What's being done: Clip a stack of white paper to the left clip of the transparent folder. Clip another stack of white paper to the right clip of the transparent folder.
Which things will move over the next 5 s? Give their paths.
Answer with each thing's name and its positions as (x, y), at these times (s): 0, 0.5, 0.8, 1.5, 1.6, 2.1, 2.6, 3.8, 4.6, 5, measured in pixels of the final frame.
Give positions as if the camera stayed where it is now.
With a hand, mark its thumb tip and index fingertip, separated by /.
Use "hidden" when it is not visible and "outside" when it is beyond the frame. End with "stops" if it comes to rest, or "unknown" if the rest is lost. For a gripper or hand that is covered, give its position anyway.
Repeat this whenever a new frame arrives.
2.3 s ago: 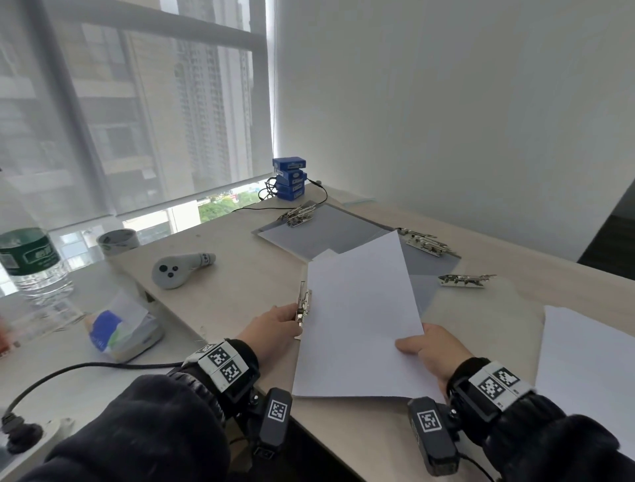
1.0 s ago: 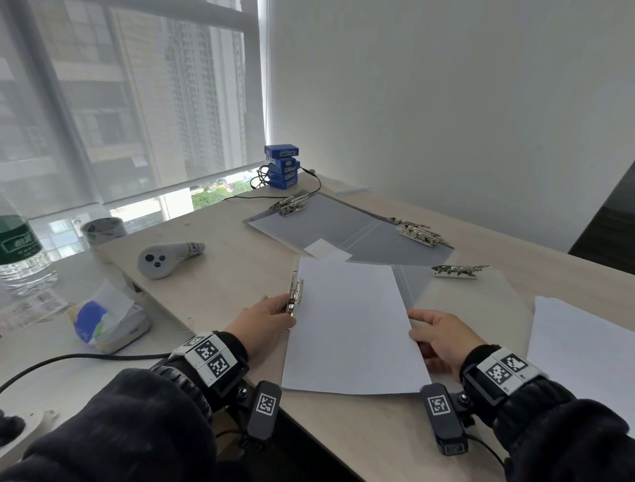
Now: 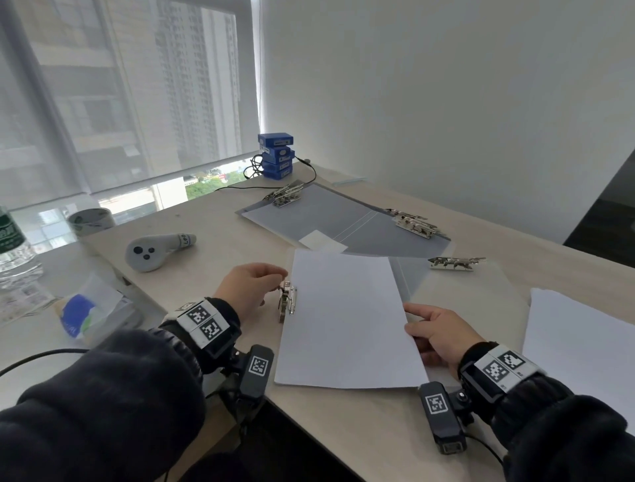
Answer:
white paper stack: (345, 318) (348, 318) (349, 317) (348, 317) (348, 317) (348, 320) (348, 320) (374, 305) stops
white paper stack: (585, 348) (585, 348) (585, 348) (585, 348) (585, 348) (585, 348) (585, 348) (585, 348) outside (628, 392)
left hand: (279, 276)/(289, 273) (293, 309)/(288, 296) (297, 312)/(281, 292) (288, 285)/(279, 297) (284, 287)/(280, 298) (278, 300)/(286, 296) (291, 317)/(282, 293) (347, 301)/(346, 288) (585, 388)/(541, 346) (560, 361)/(522, 321)
right hand: (405, 329)/(394, 305) (406, 330)/(394, 305) (406, 328)/(395, 304) (406, 328)/(396, 304) (406, 328)/(395, 304) (406, 329)/(394, 305) (406, 330)/(393, 304) (446, 333)/(436, 329) outside outside

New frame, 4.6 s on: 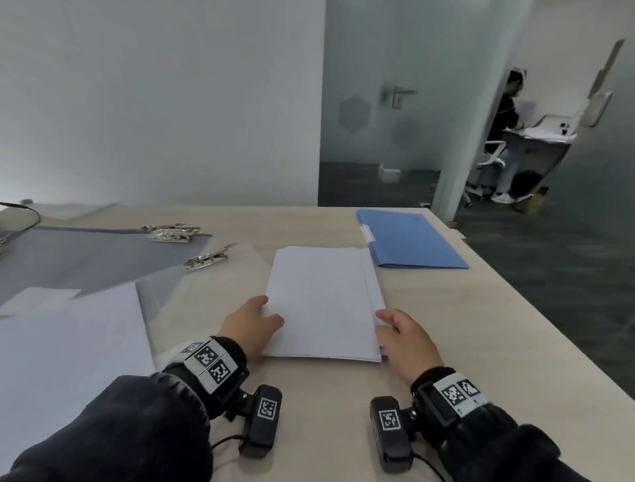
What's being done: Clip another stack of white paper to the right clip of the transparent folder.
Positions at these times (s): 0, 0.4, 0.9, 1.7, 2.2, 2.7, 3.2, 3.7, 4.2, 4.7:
white paper stack: (322, 300) (321, 302) (301, 309) (304, 288) (310, 230) (313, 297) (319, 230) (324, 251) stops
left hand: (283, 318)/(268, 299) (275, 305)/(254, 286) (255, 324)/(258, 319) (264, 310)/(267, 285) (263, 281)/(261, 260) (265, 268)/(267, 265) (264, 248)/(268, 239) (276, 259)/(277, 238) (268, 241)/(262, 211) (266, 243)/(266, 218)
right hand: (379, 328)/(373, 313) (376, 329)/(370, 314) (368, 331)/(362, 315) (373, 317)/(373, 298) (358, 278)/(350, 269) (354, 281)/(354, 273) (359, 251)/(357, 242) (368, 245)/(366, 237) (369, 232)/(374, 216) (370, 232)/(373, 223)

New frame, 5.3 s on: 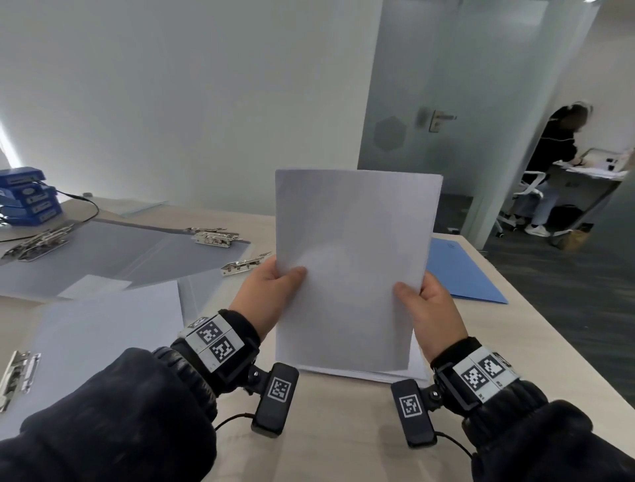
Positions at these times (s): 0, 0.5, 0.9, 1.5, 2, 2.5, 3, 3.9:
white paper stack: (350, 270) (308, 312) (260, 323) (217, 400) (207, 403) (210, 401) stops
transparent folder with metal clips: (200, 305) (191, 330) (144, 384) (120, 389) stops
left hand: (302, 267)/(310, 262) (234, 364)/(233, 350) (159, 384)/(157, 403) (149, 374)/(149, 367) (147, 379)/(145, 372) (144, 376)/(148, 365) (156, 350)/(153, 339) (148, 341)/(156, 334)
right hand: (399, 284)/(391, 270) (352, 300)/(347, 297) (303, 312)/(297, 308) (285, 336)/(281, 342) (280, 339)/(275, 338) (284, 343)/(272, 336) (280, 323)/(282, 314) (274, 320)/(274, 313)

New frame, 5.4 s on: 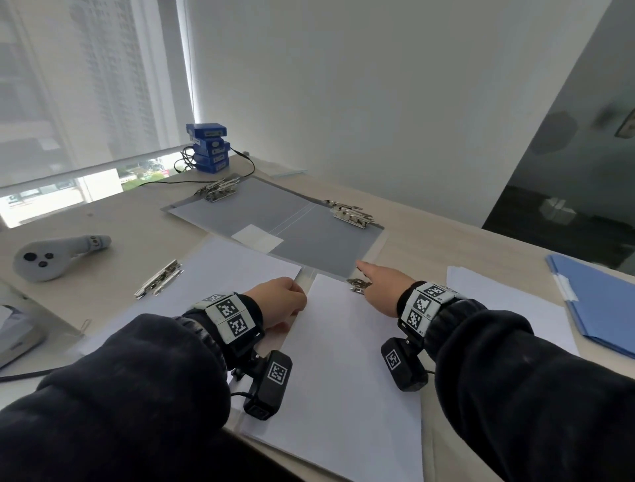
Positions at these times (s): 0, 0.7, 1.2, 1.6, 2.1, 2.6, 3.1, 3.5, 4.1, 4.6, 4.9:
white paper stack: (203, 283) (203, 283) (203, 283) (203, 283) (205, 314) (355, 305) hidden hidden hidden hidden hidden
white paper stack: (342, 368) (343, 370) (341, 382) (341, 382) (341, 382) (341, 382) hidden hidden hidden hidden hidden
transparent folder with metal clips: (278, 336) (278, 336) (278, 336) (278, 336) (270, 341) (345, 330) (346, 363) (349, 366) (428, 295) (600, 324) outside
left hand: (300, 303)/(305, 303) (301, 304)/(306, 302) (273, 298)/(281, 290) (141, 316)/(131, 294) (134, 311)/(134, 308) (281, 367)/(325, 307) (336, 380)/(308, 330) (299, 327)/(284, 339) (362, 277)/(367, 287) (512, 298)/(500, 314) (505, 344)/(498, 335)
right hand: (372, 286)/(359, 260) (369, 299)/(351, 271) (362, 344)/(350, 328) (312, 349)/(303, 334) (304, 354)/(299, 339) (427, 252)/(371, 288) (415, 362)/(422, 364) (418, 362)/(418, 366) (503, 353)/(492, 342) (608, 373)/(602, 368) outside

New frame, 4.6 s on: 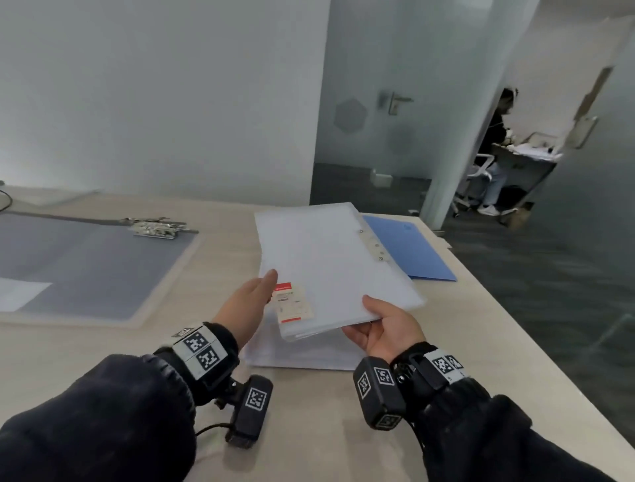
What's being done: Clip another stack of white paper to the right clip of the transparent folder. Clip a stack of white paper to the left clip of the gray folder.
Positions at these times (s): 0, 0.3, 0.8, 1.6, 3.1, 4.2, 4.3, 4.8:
white paper stack: (303, 348) (303, 348) (303, 348) (313, 310) (336, 321) (325, 266) (324, 265) (287, 268)
transparent folder with metal clips: (327, 268) (384, 256) (392, 244) stops
left hand: (274, 269)/(281, 284) (287, 310)/(290, 303) (292, 327)/(293, 314) (285, 327)/(286, 311) (272, 313)/(267, 301) (268, 281)/(282, 276) (266, 282)/(280, 279) (180, 289)/(179, 298)
right hand: (356, 301)/(354, 299) (402, 279)/(400, 278) (419, 251)/(413, 262) (375, 306)/(371, 308) (391, 326)/(381, 326) (352, 288)/(352, 279) (350, 289)/(350, 281) (326, 296)/(323, 293)

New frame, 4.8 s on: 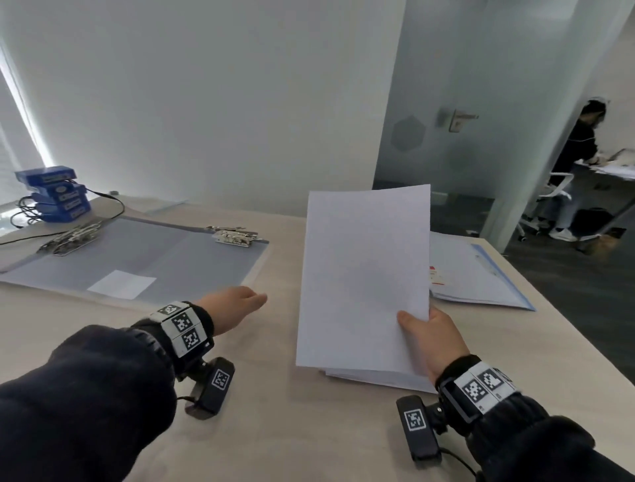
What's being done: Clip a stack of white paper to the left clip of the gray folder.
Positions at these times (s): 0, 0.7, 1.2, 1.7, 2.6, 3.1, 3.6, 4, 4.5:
white paper stack: (365, 281) (309, 282) (281, 289) (252, 263) (253, 373) (240, 390) (245, 378) stops
transparent folder with metal clips: (149, 260) (197, 315) (166, 366) stops
left hand: (266, 291)/(262, 300) (209, 332)/(225, 322) (196, 302)/(202, 306) (186, 269)/(198, 260) (188, 349)/(201, 356) (179, 342)/(182, 339) (188, 329)/(190, 331) (188, 315)/(191, 311) (184, 320)/(193, 314)
right hand: (398, 311)/(395, 308) (341, 310)/(338, 305) (317, 317)/(314, 311) (296, 311)/(291, 303) (310, 324)/(298, 315) (304, 329)/(295, 319) (305, 322)/(296, 314) (306, 322)/(295, 320) (306, 323)/(301, 321)

